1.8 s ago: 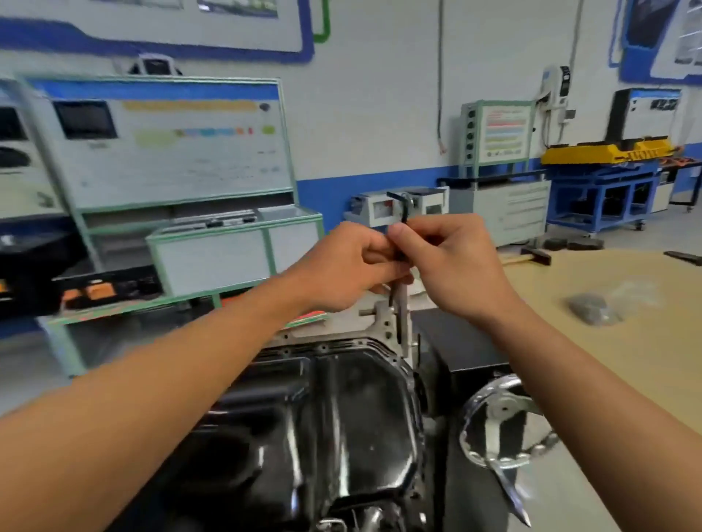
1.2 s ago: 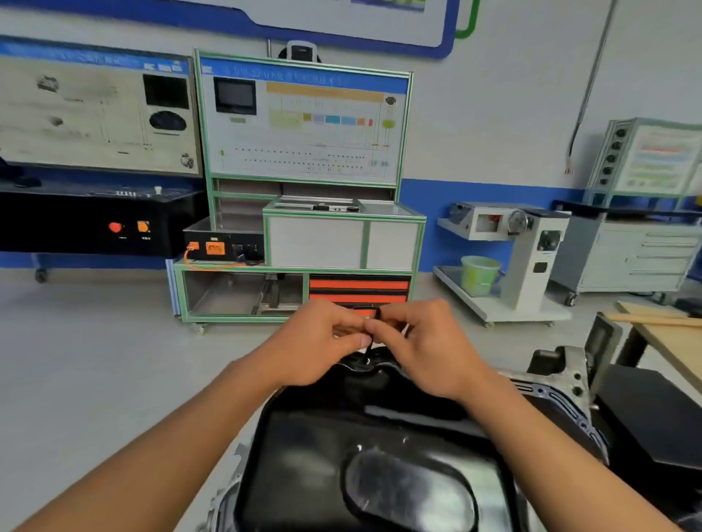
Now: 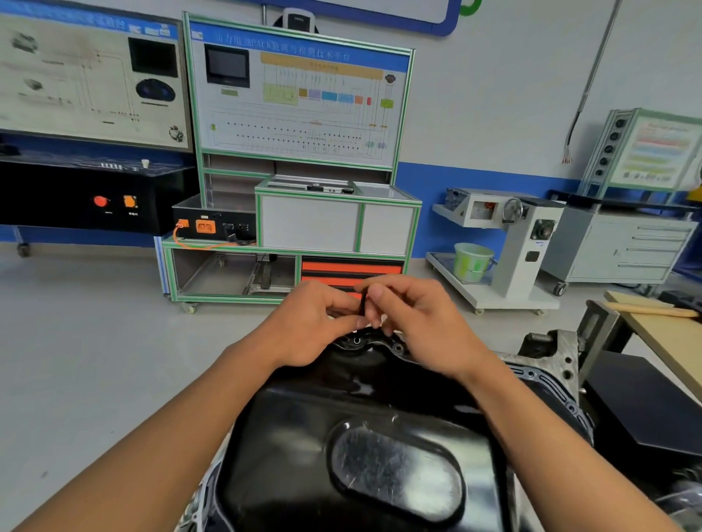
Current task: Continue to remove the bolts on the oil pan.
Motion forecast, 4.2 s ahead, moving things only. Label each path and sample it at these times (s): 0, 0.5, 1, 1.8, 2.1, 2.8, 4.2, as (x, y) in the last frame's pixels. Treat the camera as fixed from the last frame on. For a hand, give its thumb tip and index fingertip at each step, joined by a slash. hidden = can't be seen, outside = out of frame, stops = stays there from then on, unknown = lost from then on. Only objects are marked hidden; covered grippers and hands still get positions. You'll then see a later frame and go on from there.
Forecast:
left hand: (369, 320)/(382, 319) (364, 324)/(367, 324) (369, 321)/(365, 318) (360, 321)/(375, 311) (360, 327)/(374, 317) (368, 331)/(358, 328) (366, 326)/(370, 319)
right hand: (367, 288)/(355, 298) (338, 302)/(344, 312) (349, 293)/(351, 297) (355, 298)/(348, 298) (355, 305)/(348, 311) (344, 316)/(358, 312) (349, 305)/(350, 305)

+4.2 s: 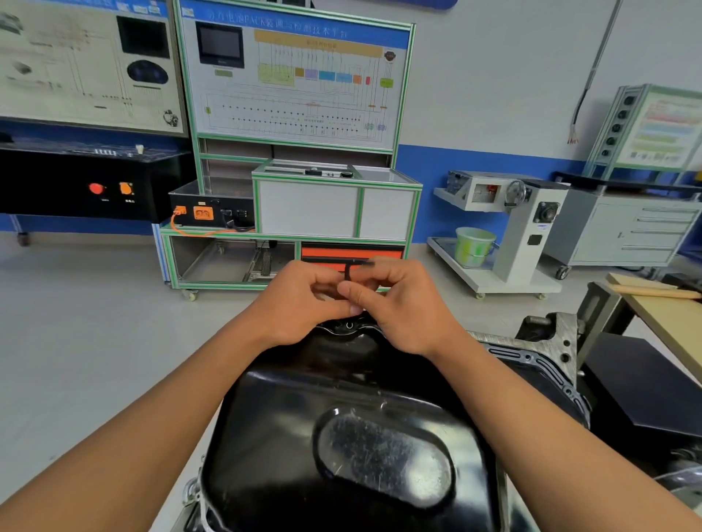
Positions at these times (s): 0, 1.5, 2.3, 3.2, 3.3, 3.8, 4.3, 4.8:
left hand: (359, 309)/(362, 302) (364, 311)/(345, 306) (363, 311)/(338, 308) (353, 305)/(361, 302) (356, 306)/(352, 309) (356, 305)/(363, 301) (352, 304)/(366, 293) (356, 304)/(371, 296)

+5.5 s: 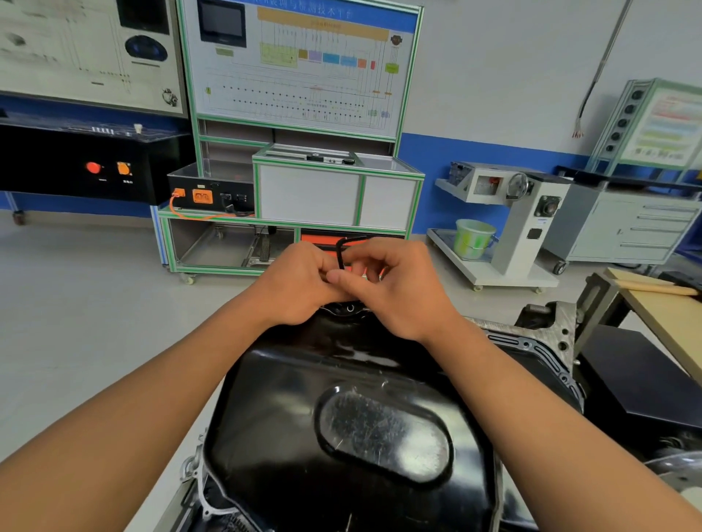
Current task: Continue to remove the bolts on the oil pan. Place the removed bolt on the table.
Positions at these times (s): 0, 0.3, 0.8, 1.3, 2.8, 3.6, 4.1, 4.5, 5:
black L-shaped hex key: (341, 262) (347, 265) (350, 261) (349, 257) (403, 257) outside outside outside (466, 218)
small silver bolt: (350, 308) (349, 309) (351, 310) (351, 310) (350, 302) outside outside outside hidden
left hand: (359, 293)/(349, 304) (357, 290)/(367, 291) (362, 289)/(371, 285) (364, 288)/(364, 285) (343, 301)/(363, 286) outside outside outside (456, 235)/(474, 238)
right hand: (333, 274)/(340, 264) (344, 267)/(346, 279) (341, 266)/(345, 278) (339, 265)/(342, 269) (414, 231)/(408, 259) outside outside outside (461, 181)/(446, 203)

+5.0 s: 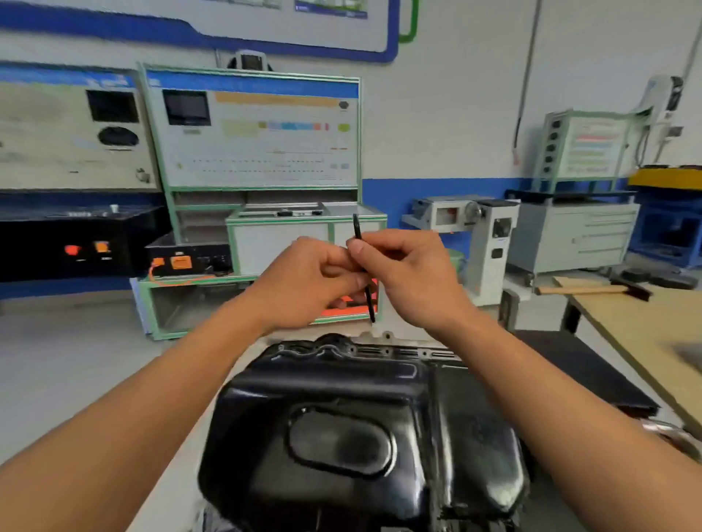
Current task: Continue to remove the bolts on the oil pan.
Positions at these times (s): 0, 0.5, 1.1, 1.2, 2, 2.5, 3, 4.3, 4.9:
black L-shaped hex key: (364, 269) (266, 314) (261, 309) (261, 310) (262, 320) (260, 314) (265, 310) (254, 323) (257, 325)
left hand: (362, 281)/(374, 282) (268, 326)/(279, 322) (267, 327)/(274, 326) (267, 326)/(273, 326) (267, 335)/(257, 344) (262, 332)/(262, 336) (274, 330)/(273, 321) (271, 333)/(262, 336) (263, 341)/(257, 346)
right hand: (354, 246)/(347, 261) (259, 308)/(274, 321) (259, 313)/(267, 328) (259, 313)/(267, 329) (248, 331)/(239, 322) (241, 314)/(237, 318) (249, 320)/(254, 313) (241, 335)/(232, 331) (235, 332)/(244, 334)

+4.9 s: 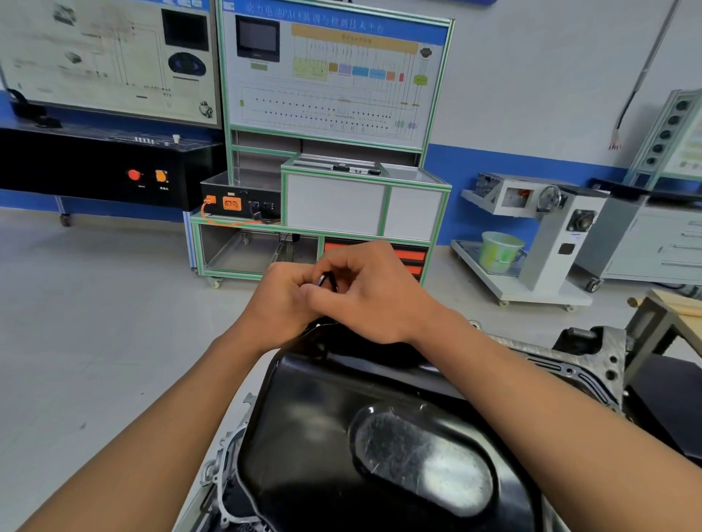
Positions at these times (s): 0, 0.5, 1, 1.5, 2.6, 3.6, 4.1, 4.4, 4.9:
black L-shaped hex key: (332, 285) (331, 287) (333, 280) (319, 292) (327, 277) (324, 274) (341, 272) (343, 274) (346, 278)
left hand: (333, 304)/(327, 311) (345, 309)/(340, 305) (344, 300)/(344, 295) (347, 313)/(346, 301) (342, 300)/(344, 300) (331, 292)/(348, 294) (351, 303)/(345, 306) (352, 304)/(350, 295) (344, 290)/(359, 281)
right hand: (308, 289)/(317, 294) (296, 269)/(327, 294) (331, 265)/(324, 268) (303, 286)/(314, 292) (310, 250)/(316, 266) (322, 281)/(333, 286) (326, 233)/(333, 278) (311, 234)/(324, 281) (352, 252)/(335, 250)

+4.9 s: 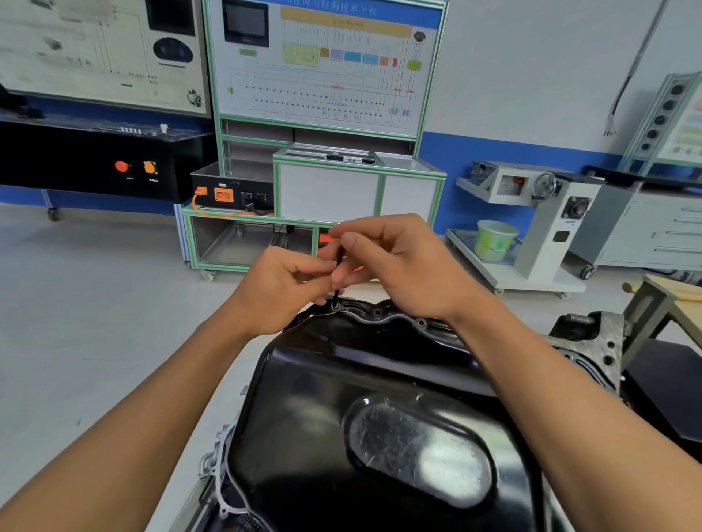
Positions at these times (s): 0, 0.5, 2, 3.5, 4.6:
black L-shaped hex key: (339, 267) (325, 278) (315, 276) hidden (316, 264)
left hand: (337, 280)/(353, 270) (342, 290)/(339, 291) (341, 295)/(342, 288) (340, 296)/(341, 290) (340, 292)/(346, 287)
right hand: (345, 240)/(327, 238) (306, 269)/(301, 259) (293, 274)/(297, 271) (289, 277)/(297, 279) (312, 274)/(327, 280)

